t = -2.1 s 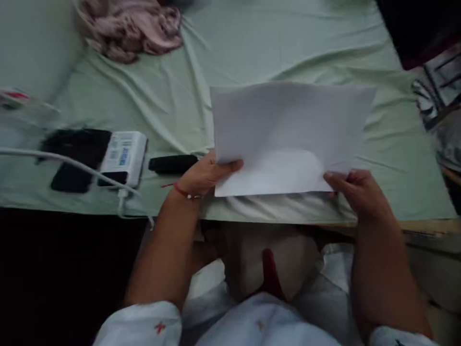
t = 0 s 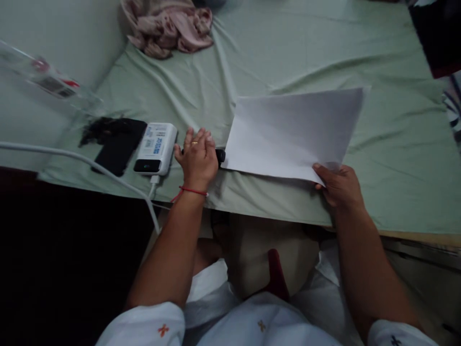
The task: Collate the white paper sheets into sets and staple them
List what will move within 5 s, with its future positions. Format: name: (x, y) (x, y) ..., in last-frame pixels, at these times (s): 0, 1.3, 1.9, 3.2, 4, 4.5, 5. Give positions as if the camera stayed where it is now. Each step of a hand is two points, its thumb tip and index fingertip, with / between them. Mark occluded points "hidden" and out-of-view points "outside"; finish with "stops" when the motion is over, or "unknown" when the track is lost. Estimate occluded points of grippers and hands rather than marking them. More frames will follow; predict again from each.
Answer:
stack of white paper sheets: (290, 135) (343, 139) (332, 152) (321, 146) (342, 134) (337, 137) (330, 153)
left hand: (212, 138)/(214, 132) (282, 140)/(274, 145) (294, 147)/(275, 162) (276, 132)/(271, 148) (279, 154)/(265, 142) (280, 154)/(265, 151) (274, 161)/(263, 155)
right hand: (306, 161)/(318, 170) (362, 172)/(375, 175) (367, 170)/(374, 172) (366, 163)/(370, 165) (369, 176)/(396, 168) unknown

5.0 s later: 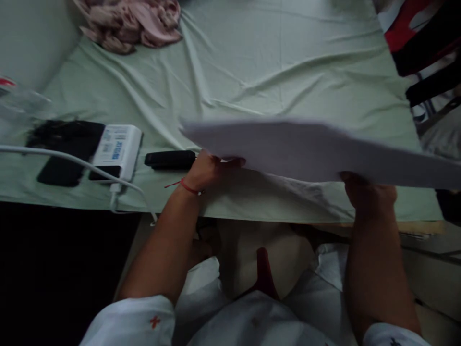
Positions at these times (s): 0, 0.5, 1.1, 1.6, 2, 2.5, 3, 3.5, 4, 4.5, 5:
stack of white paper sheets: (303, 151) (306, 155) (297, 147) (289, 142) (296, 144) (294, 160) (289, 136) (295, 119) (306, 120) (302, 127) (302, 129)
left hand: (247, 162)/(237, 155) (250, 165)/(237, 163) (241, 169)/(240, 160) (248, 155)/(241, 152) (244, 161)/(236, 148) (248, 163)/(235, 163) (246, 149)/(240, 151) (251, 143)/(241, 153) (265, 169)/(241, 173) (266, 180)/(245, 180) (270, 175)/(242, 173)
right hand: (330, 174)/(349, 170) (322, 175)/(345, 166) (339, 162)/(337, 157) (332, 156)/(332, 170) (321, 170)/(332, 167) unknown

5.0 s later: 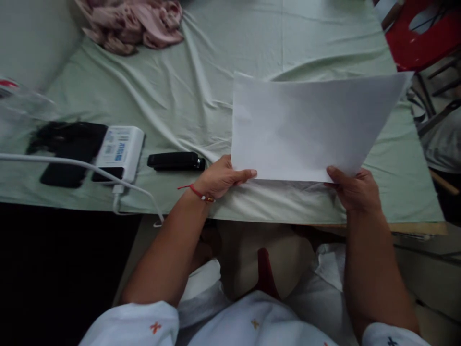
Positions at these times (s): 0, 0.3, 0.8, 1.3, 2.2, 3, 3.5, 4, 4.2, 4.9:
stack of white paper sheets: (304, 131) (301, 134) (292, 140) (288, 145) (266, 139) (263, 141) (288, 135) (281, 162) (289, 153) (293, 143)
left hand: (272, 177)/(244, 175) (274, 171)/(246, 176) (260, 162)/(233, 177) (247, 171)/(222, 184) (186, 152)/(193, 143) (193, 157)/(202, 146) (188, 145)/(193, 141) (243, 155)/(231, 169) (246, 157)/(233, 169) (246, 152)/(227, 172)
right hand: (325, 166)/(334, 168) (326, 169)/(333, 167) (316, 177)/(323, 179) (308, 179)/(321, 178) (284, 164)/(297, 166) (283, 163)/(295, 166) (312, 163)/(327, 172) (319, 170)/(322, 165) (326, 164)/(331, 162) (329, 161)/(338, 163)

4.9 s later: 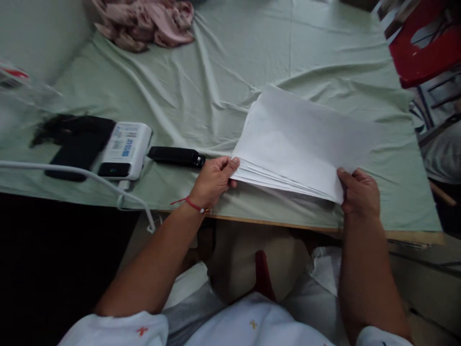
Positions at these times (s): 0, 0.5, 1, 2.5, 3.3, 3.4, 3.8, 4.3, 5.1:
stack of white paper sheets: (299, 147) (292, 156) (293, 153) (298, 169) (309, 150) (309, 149) (310, 157) (295, 137) (284, 135)
left hand: (254, 154)/(233, 173) (232, 139)/(236, 158) (249, 156)/(237, 161) (252, 171)/(244, 172) (246, 169)/(245, 160) (245, 169)/(243, 163) (250, 173)/(241, 174) (256, 165)/(248, 167) (256, 186)/(239, 182)
right hand: (333, 167)/(341, 169) (326, 170)/(333, 170) (330, 167)/(337, 166) (315, 180)/(332, 179) (317, 177)/(328, 169) (318, 177)/(328, 172) (314, 177)/(327, 169) (345, 158)/(338, 168) (331, 157)/(334, 175)

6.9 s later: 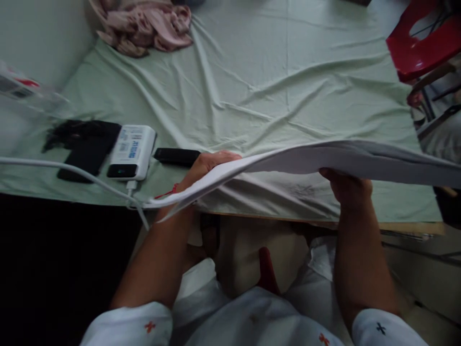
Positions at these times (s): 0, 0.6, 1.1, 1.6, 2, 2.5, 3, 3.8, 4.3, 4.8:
stack of white paper sheets: (303, 160) (268, 193) (295, 148) (290, 140) (293, 133) (288, 128) (274, 136) (263, 137) (263, 137) (273, 135)
left hand: (239, 168)/(240, 172) (242, 171)/(243, 166) (246, 160)/(240, 163) (244, 142)/(227, 171) (250, 154)/(234, 173) (235, 156)/(220, 163) (160, 138)/(169, 141) (193, 150)/(196, 142) (202, 157)/(190, 133) (24, 243)/(34, 264)

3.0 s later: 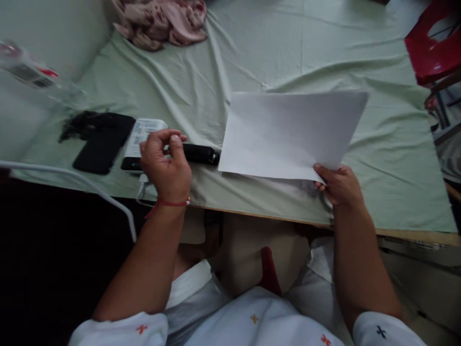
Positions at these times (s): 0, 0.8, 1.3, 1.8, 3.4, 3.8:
stack of white paper sheets: (286, 136) (274, 136) (275, 136) (285, 135) (291, 139) (304, 134)
left hand: (175, 133)/(183, 137) (204, 147)/(207, 139) (213, 154)/(202, 130) (43, 231)/(51, 251) (172, 247)/(181, 244) unknown
right hand: (306, 164)/(316, 169) (293, 163)/(302, 168) (292, 160)/(300, 169) (301, 161)/(309, 171) (314, 165)/(316, 171) (322, 162)/(325, 164)

